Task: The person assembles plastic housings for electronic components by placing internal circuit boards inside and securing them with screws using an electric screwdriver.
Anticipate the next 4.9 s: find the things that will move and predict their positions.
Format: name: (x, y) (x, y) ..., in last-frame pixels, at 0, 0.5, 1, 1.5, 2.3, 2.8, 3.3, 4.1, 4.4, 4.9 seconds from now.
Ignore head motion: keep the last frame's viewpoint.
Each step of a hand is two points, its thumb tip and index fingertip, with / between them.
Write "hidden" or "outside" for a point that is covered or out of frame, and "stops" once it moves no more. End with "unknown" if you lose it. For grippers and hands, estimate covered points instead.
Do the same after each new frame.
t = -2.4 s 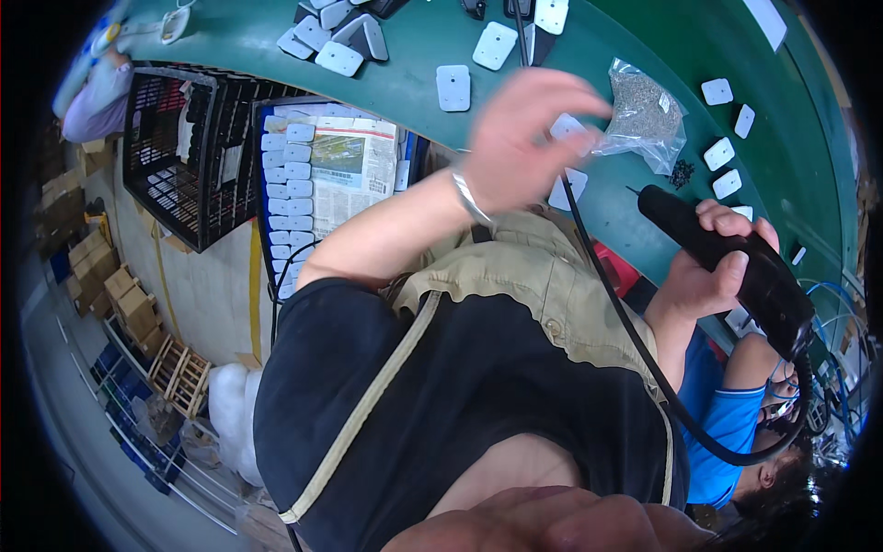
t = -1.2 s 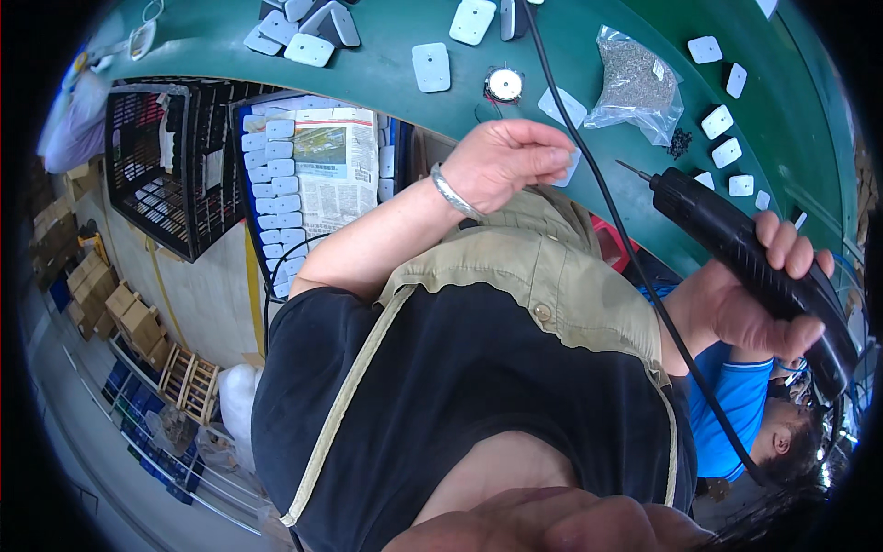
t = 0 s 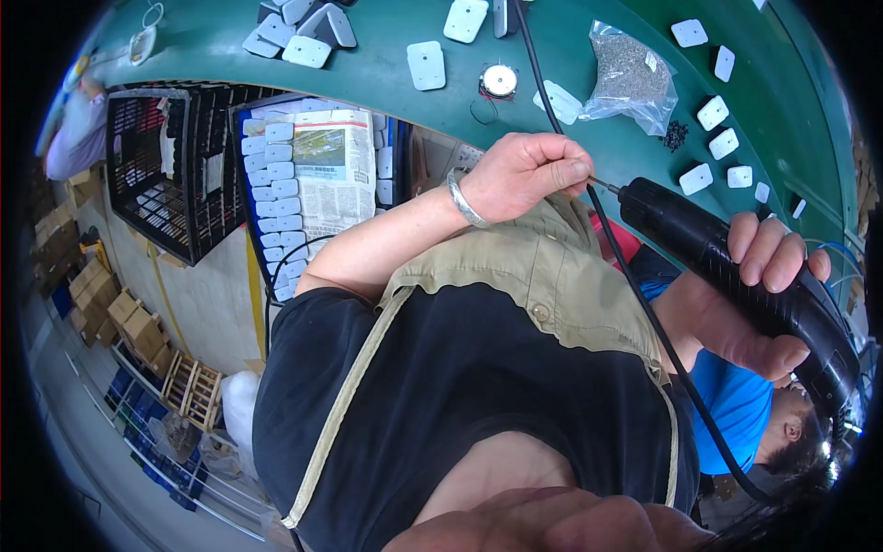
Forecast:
black electric screwdriver: (745, 276) (744, 270) (742, 259) (743, 264) (722, 276) (718, 285) (692, 308) (713, 314) (713, 304) (723, 290)
black housing with pale gray base: hidden hidden (551, 158) (566, 165) (533, 195) (535, 206) (531, 218) (514, 194) (527, 158) (542, 141)
left hand: (591, 169)/(595, 179) (584, 155)/(599, 171) (548, 172)/(545, 137) (570, 173)/(572, 144) (545, 194)/(552, 153) (548, 202)/(557, 161) (550, 207)/(557, 168) (534, 181)/(533, 141) (539, 151)/(533, 123) (530, 123)/(523, 102)
right hand: (794, 400)/(836, 260) (794, 371)/(820, 257) (801, 364)/(824, 243) (797, 361)/(814, 256) (769, 414)/(827, 258) (756, 424)/(825, 270) (693, 420)/(766, 298) (735, 440)/(810, 316) (745, 408)/(789, 296) (759, 390)/(803, 273)

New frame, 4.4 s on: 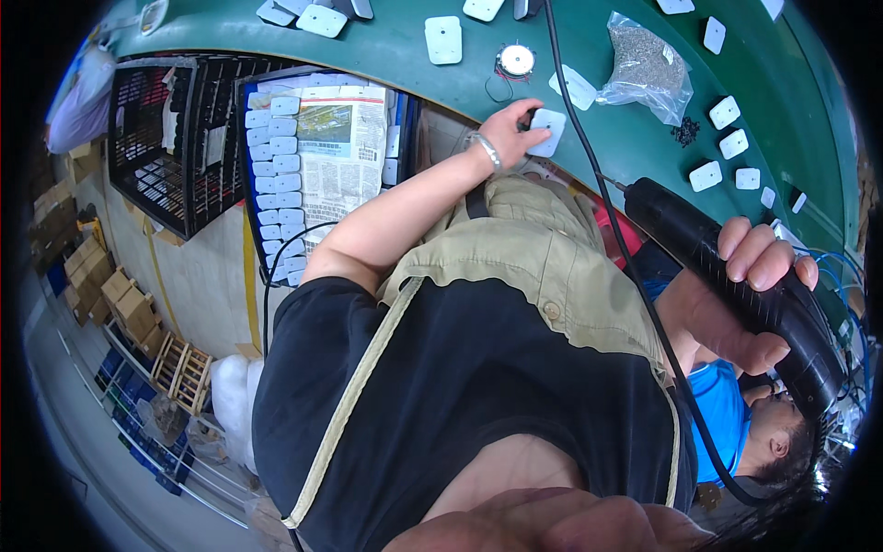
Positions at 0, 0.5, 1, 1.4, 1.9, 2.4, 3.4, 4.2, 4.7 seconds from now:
black electric screwdriver: (741, 276) (748, 264) (753, 255) (761, 246) (755, 244) (758, 235) (769, 237) (756, 239) (750, 240)
black housing with pale gray base: (544, 132) (562, 112) (562, 112) (562, 112) (562, 112) (562, 112) (565, 122) (550, 122) (559, 127)
left hand: (552, 133)/(547, 105) (544, 104)/(539, 82) (530, 66)/(530, 59) (562, 136)/(572, 127) (575, 141)/(592, 141) (585, 141)/(599, 149) (569, 139)/(567, 102) (542, 124)/(543, 85) (554, 134)/(555, 86)
right hand: (775, 384)/(814, 268) (785, 367)/(823, 249) (795, 361)/(825, 239) (811, 374)/(846, 236) (808, 376)/(845, 228) (809, 366)/(842, 216) (817, 355)/(847, 229) (801, 380)/(848, 226) (794, 376)/(833, 228)

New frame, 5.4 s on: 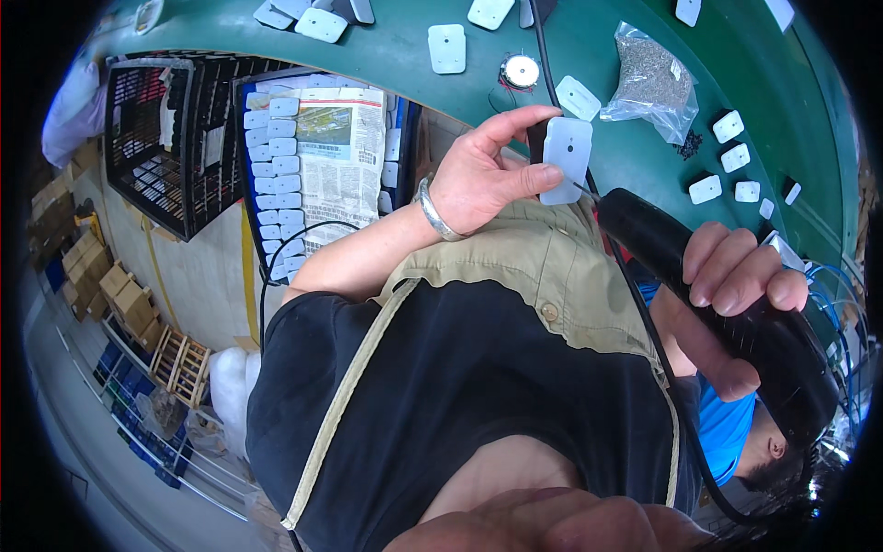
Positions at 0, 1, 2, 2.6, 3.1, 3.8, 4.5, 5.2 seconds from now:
black electric screwdriver: (727, 297) (740, 303) (772, 292) (776, 267) (779, 275) (783, 287) (775, 292) (774, 306)
black housing with pale gray base: (563, 161) (532, 142) outside outside outside outside hidden hidden
black housing with pale gray base: hidden hidden outside outside outside (584, 11) (592, 12) (592, 12)
black housing with pale gray base: (687, 10) (687, 10) (687, 10) (687, 10) (687, 10) (687, 10) (676, 52) (621, 187)
left hand: (565, 174)/(561, 114) (540, 131)/(541, 98) outside outside outside (603, 18)/outside outside (550, 184)/(572, 128)
right hand: (735, 414)/(808, 292) (760, 429)/(830, 305) (784, 346)/(803, 280) (785, 325)/(807, 260) (788, 334)/(808, 270) (788, 349)/(811, 275) (783, 348)/(808, 284) (797, 375)/(826, 316)

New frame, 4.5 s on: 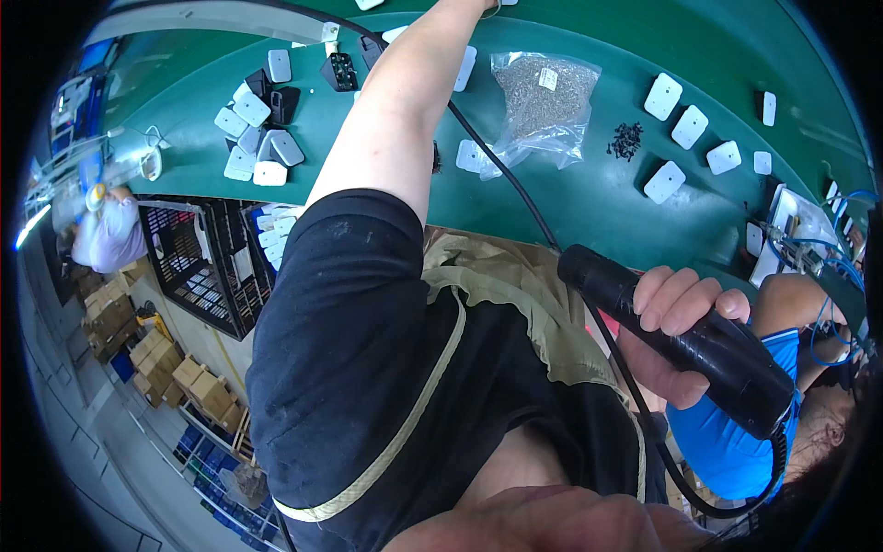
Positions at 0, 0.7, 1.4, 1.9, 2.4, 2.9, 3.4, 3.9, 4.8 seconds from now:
black electric screwdriver: (679, 335) (689, 351) (657, 359) (648, 361) (656, 363) (585, 401) (577, 403) (552, 410) (650, 384)
black housing with pale gray base: (462, 87) (381, 301) (468, 230) (425, 251) (425, 251) (425, 251) (425, 251) (425, 251) (500, 206)
left hand: outside (419, 283)/(423, 227) (510, 209)/(501, 178) (437, 173)/(445, 159) (429, 177)/(431, 171) (435, 261)/(452, 258) (453, 268)/(477, 270) (464, 273)/(477, 278) (511, 215)/(499, 179)
right hand: (700, 411)/(749, 302) (738, 442)/(785, 349) (708, 465)/(760, 364) (699, 461)/(741, 359) (698, 479)/(756, 369) outside/(701, 465) outside/(709, 450) outside/(671, 465) (679, 537)/(767, 430)

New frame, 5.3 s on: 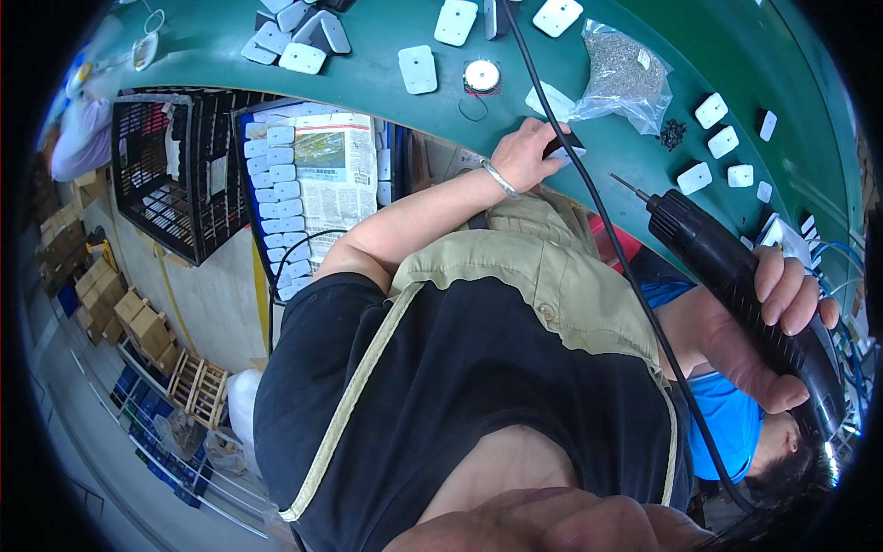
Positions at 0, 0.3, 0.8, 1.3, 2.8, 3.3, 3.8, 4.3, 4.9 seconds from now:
black electric screwdriver: (752, 293) (741, 284) (725, 284) (723, 279) (734, 272) (729, 276) (726, 285) (732, 297) (720, 310)
black housing with pale gray base: (563, 148) (510, 161) (545, 186) (552, 187) (536, 145) (530, 138) stops
left hand: (564, 164)/(569, 135) (519, 174)/(522, 135) (544, 198)/(561, 150) (554, 204)/(569, 153) (544, 155)/(543, 123) (491, 104)/(486, 88) (481, 93)/(476, 86) (529, 168)/(537, 161) (554, 183)/(570, 193)
right hand: (785, 420)/(833, 321) (778, 422)/(831, 309) (758, 429)/(842, 288) (761, 423)/(840, 282) (766, 411)/(828, 278) (763, 399)/(817, 272) (753, 407)/(814, 277) (766, 436)/(822, 320) (750, 449)/(820, 325)

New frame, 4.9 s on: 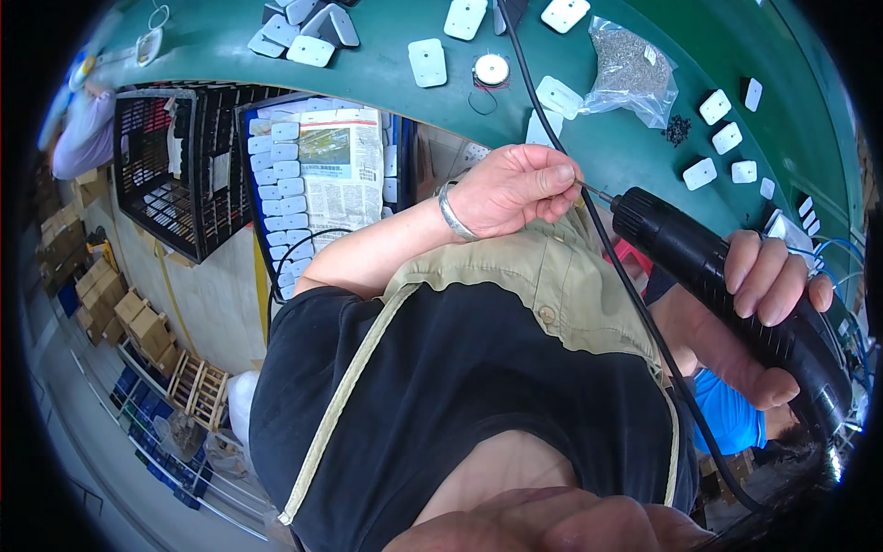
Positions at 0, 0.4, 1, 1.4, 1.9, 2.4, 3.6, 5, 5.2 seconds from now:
black electric screwdriver: (738, 290) (733, 301) (734, 299) (734, 303) (724, 293) (723, 284) (746, 260) outside (409, 1)
black housing with pale gray base: (544, 128) (544, 128) (542, 131) (540, 138) (532, 157) (540, 160) (505, 152) (386, 191) (378, 186)
left hand: (568, 170)/(584, 181) (578, 183)/(589, 194) (548, 141)/(538, 105) (547, 147)/(545, 115) (530, 164)/(529, 113) (539, 172)/(540, 112) (511, 159)/(509, 128) (388, 195)/(379, 169) (375, 189)/(367, 164)
right hand: (773, 428)/(834, 299) (757, 441)/(826, 316) (763, 422)/(821, 314) (758, 435)/(817, 325) (753, 430)/(834, 292) (750, 423)/(834, 281) (797, 350)/(818, 238) outside outside

